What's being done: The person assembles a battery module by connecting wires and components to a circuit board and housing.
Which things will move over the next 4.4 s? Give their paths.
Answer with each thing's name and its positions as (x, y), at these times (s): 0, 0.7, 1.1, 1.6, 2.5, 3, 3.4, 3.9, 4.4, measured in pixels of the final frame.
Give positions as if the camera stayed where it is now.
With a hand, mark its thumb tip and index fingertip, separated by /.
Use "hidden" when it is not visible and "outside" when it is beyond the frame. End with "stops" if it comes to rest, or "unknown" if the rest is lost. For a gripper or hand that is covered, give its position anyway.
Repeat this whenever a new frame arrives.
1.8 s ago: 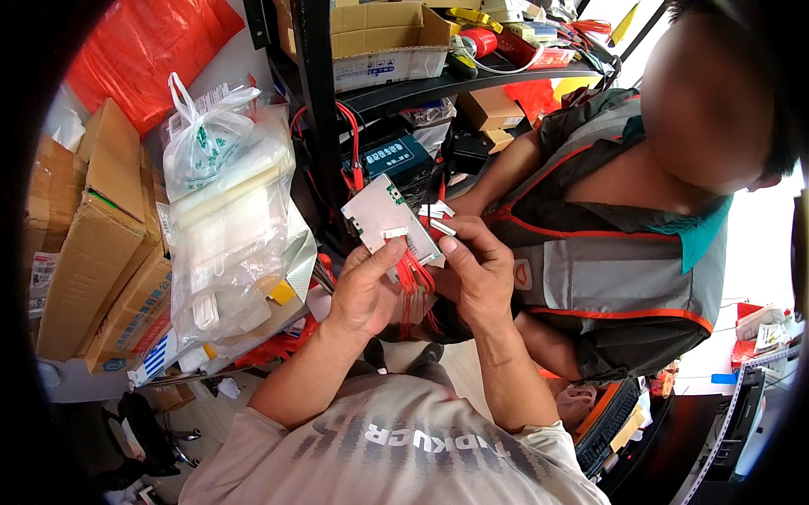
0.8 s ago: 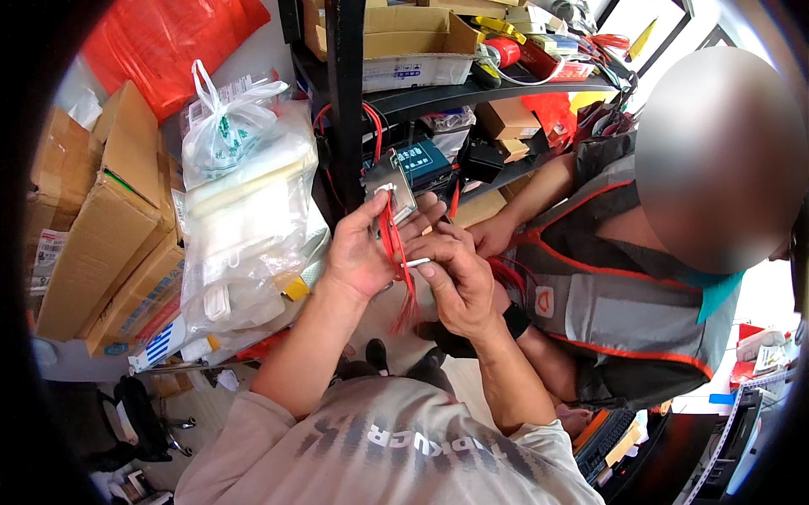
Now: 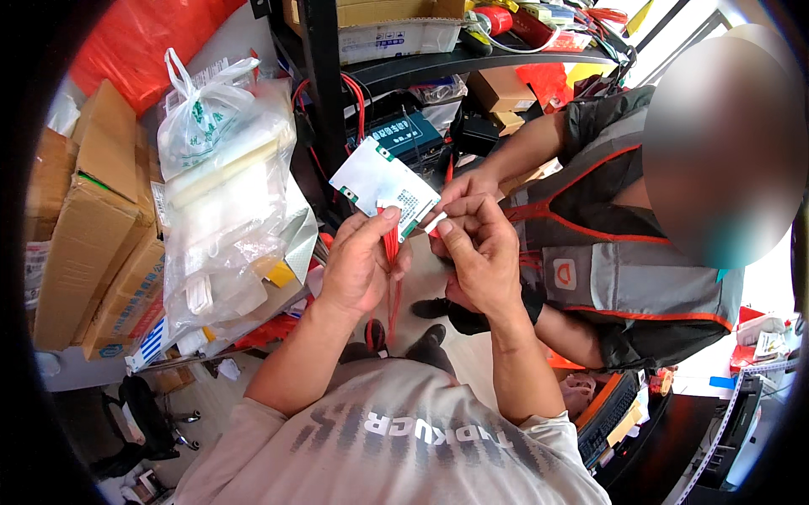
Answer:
silver battery management circuit board: (384, 187) (397, 200) (394, 202) (395, 202) (412, 228) (409, 227) (407, 231) (386, 220) (371, 209)
short red wire harness with white connector: (392, 255) (396, 268) (394, 269) (393, 268) (408, 296) (410, 300) (408, 303) (394, 283) (391, 278)
bundle of red wire harnesses with white connectors: (435, 230) (439, 242) (436, 244) (435, 244) (462, 283) (466, 277) (459, 287) (427, 274) (425, 241)
left hand: (391, 208)/(411, 207) (400, 219)/(414, 221) (398, 222)/(412, 223) (398, 222)/(413, 223) (402, 241)/(437, 240) (395, 239)/(437, 241) (392, 247)/(427, 247) (373, 232)/(402, 231) (363, 219)/(401, 214)
right hand: (443, 221)/(447, 215) (446, 237)/(450, 213) (441, 238)/(447, 216) (442, 238)/(447, 216) (480, 276)/(479, 263) (470, 299)/(479, 302) (473, 280)/(480, 260) (443, 261)/(445, 259) (448, 231)/(442, 220)

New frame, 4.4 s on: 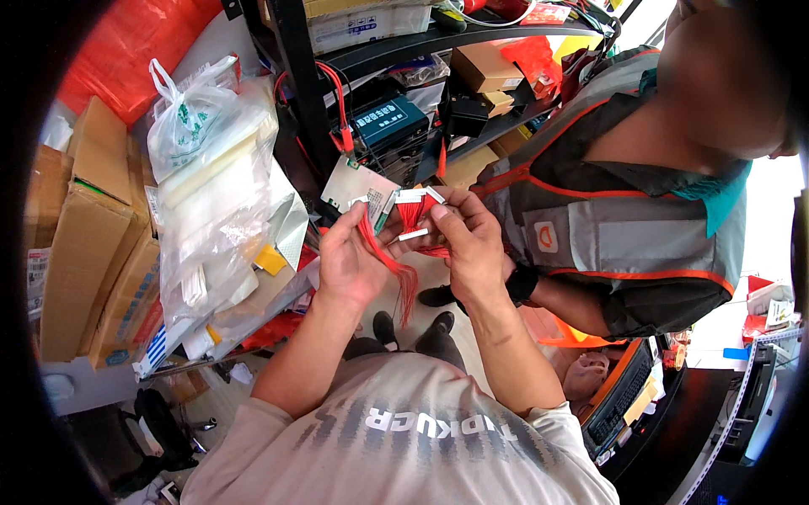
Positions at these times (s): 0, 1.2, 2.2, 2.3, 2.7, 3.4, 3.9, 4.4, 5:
silver battery management circuit board: (360, 192) (374, 196) (388, 198) (390, 199) (403, 199) (391, 192) (376, 203) (383, 202) (387, 203)
short red wire harness with white connector: (386, 259) (387, 254) (403, 257) (406, 260) (415, 262) (374, 267) (360, 272) (387, 273) (389, 269)
bundle of red wire harnesses with white connectors: (416, 218) (435, 219) (458, 234) (461, 233) (468, 229) (429, 268) (437, 272) (437, 283) (433, 287)
left hand: (353, 202)/(391, 194) (362, 220)/(394, 204) (379, 219)/(415, 208) (384, 218)/(413, 210) (398, 216)/(428, 207) (380, 223)/(408, 202) (367, 221)/(395, 209) (371, 213)/(403, 219) (379, 221)/(408, 225)
right hand: (438, 206)/(432, 196) (427, 258)/(441, 217) (443, 260)/(467, 241) (455, 261)/(471, 243) (458, 240)/(474, 231) (458, 224)/(450, 224) (458, 218)/(449, 216) (440, 240)/(435, 242) (441, 239)/(437, 246)

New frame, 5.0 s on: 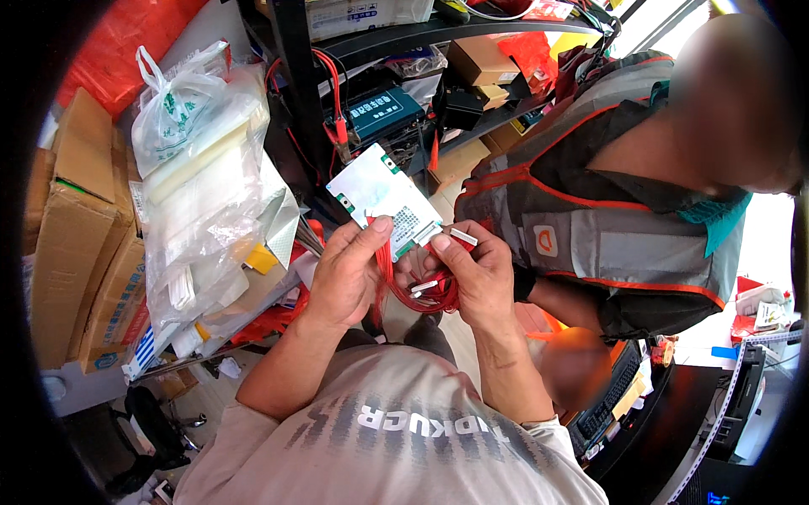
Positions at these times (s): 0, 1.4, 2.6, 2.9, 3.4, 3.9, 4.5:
short red wire harness with white connector: (384, 268) (388, 270) (391, 273) (382, 272) (383, 255) (389, 254) (404, 264)
left hand: (375, 217)/(405, 222) (393, 227)/(416, 232) (397, 229)/(415, 240) (387, 222)/(407, 236) (381, 220)/(404, 208) (399, 209)/(408, 196) (412, 216)/(416, 206)

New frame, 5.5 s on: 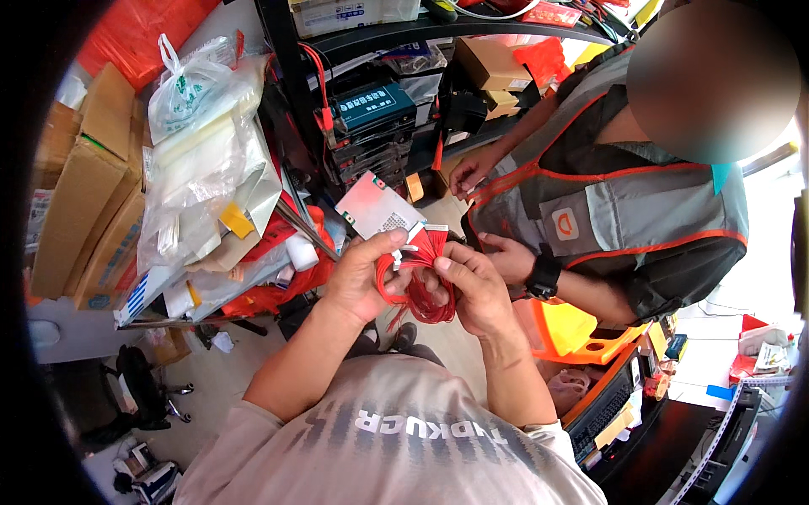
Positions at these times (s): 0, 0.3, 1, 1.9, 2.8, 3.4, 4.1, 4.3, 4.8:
silver battery management circuit board: (378, 211) (390, 230) (336, 201) (368, 169) (363, 213) (323, 219) (324, 234) (333, 225) (331, 222)
short red wire harness with white connector: (383, 283) (399, 307) (371, 274) (391, 242) (406, 240) hidden hidden hidden hidden
bundle of red wire harnesses with white connectors: (430, 280) (443, 299) (473, 353) (516, 344) (433, 241) (471, 122) outside outside (347, 0)
long red wire harness with white connector: hidden hidden (419, 273) (432, 237) (402, 237) (387, 237) (346, 260) (352, 251) (363, 244)
left hand: (397, 233)/(403, 234) (414, 261)/(416, 250) (363, 218)/(356, 217) (388, 178)/(393, 178) (392, 232)/(398, 224) (347, 227)/(350, 222) (334, 245)/(340, 248) (343, 241)/(348, 244) (346, 234)/(353, 236)
right hand: (440, 256)/(423, 258) (440, 279)/(422, 288) (488, 340)/(481, 360) (527, 363)/(511, 332) (436, 219)/(410, 201) (503, 65)/(480, 75) outside outside (372, 3)/outside

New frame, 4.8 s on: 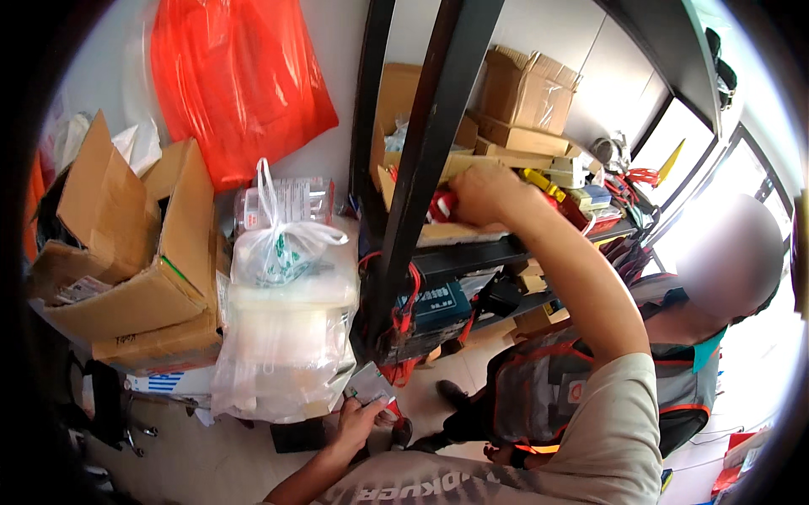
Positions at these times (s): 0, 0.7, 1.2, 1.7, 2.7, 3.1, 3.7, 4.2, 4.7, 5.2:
silver battery management circuit board: (369, 386) (377, 387) (403, 398) (342, 449) hidden hidden hidden hidden hidden hidden
long red wire harness with white connector: (394, 412) (416, 426) (426, 447) (370, 489) hidden hidden hidden hidden hidden hidden
left hand: (381, 401)/(385, 402) (387, 400)/(398, 397) (410, 417)/(420, 415) (352, 470)/(361, 471) unknown
right hand: (459, 209)/(462, 198) (526, 206)/(512, 200) (429, 437)/(430, 437) (368, 474)/(368, 473) unknown

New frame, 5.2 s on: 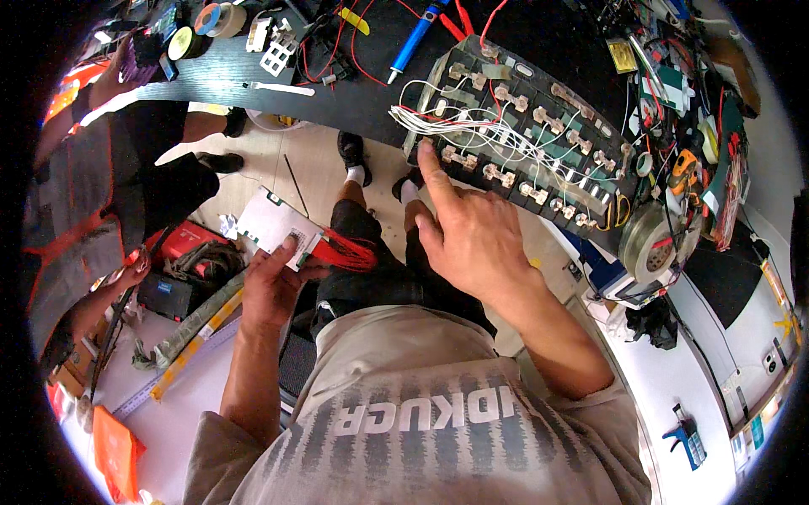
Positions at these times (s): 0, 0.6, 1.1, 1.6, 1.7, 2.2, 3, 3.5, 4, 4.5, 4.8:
silver battery management circuit board: (281, 229) (281, 222) (281, 222) (278, 225) (280, 223) (296, 214) (392, 252) (398, 262) (408, 241) (447, 222) (603, 228)
long red wire harness with white connector: (346, 254) (346, 248) (349, 246) (344, 247) (345, 247) (358, 239) (414, 229) hidden hidden hidden hidden
left hand: (288, 239)/(303, 228) (290, 233)/(305, 225) (290, 233)/(305, 224) (287, 235)/(302, 227) (289, 233)/(304, 225) (304, 228)/(320, 212) (359, 182)/(369, 165) (376, 129)/(380, 139) (367, 110)/(374, 94) (342, 134)/(348, 153) (342, 159)/(347, 170)
right hand: (426, 218)/(430, 153) (420, 210)/(425, 148) (421, 212)/(429, 147) (418, 211)/(433, 146) (415, 211)/(432, 147) (368, 254)/(382, 218) (429, 282)/(453, 290) (435, 300)/(456, 307) (449, 280)/(462, 286) (494, 255)/(493, 260) (643, 270)/(640, 262)

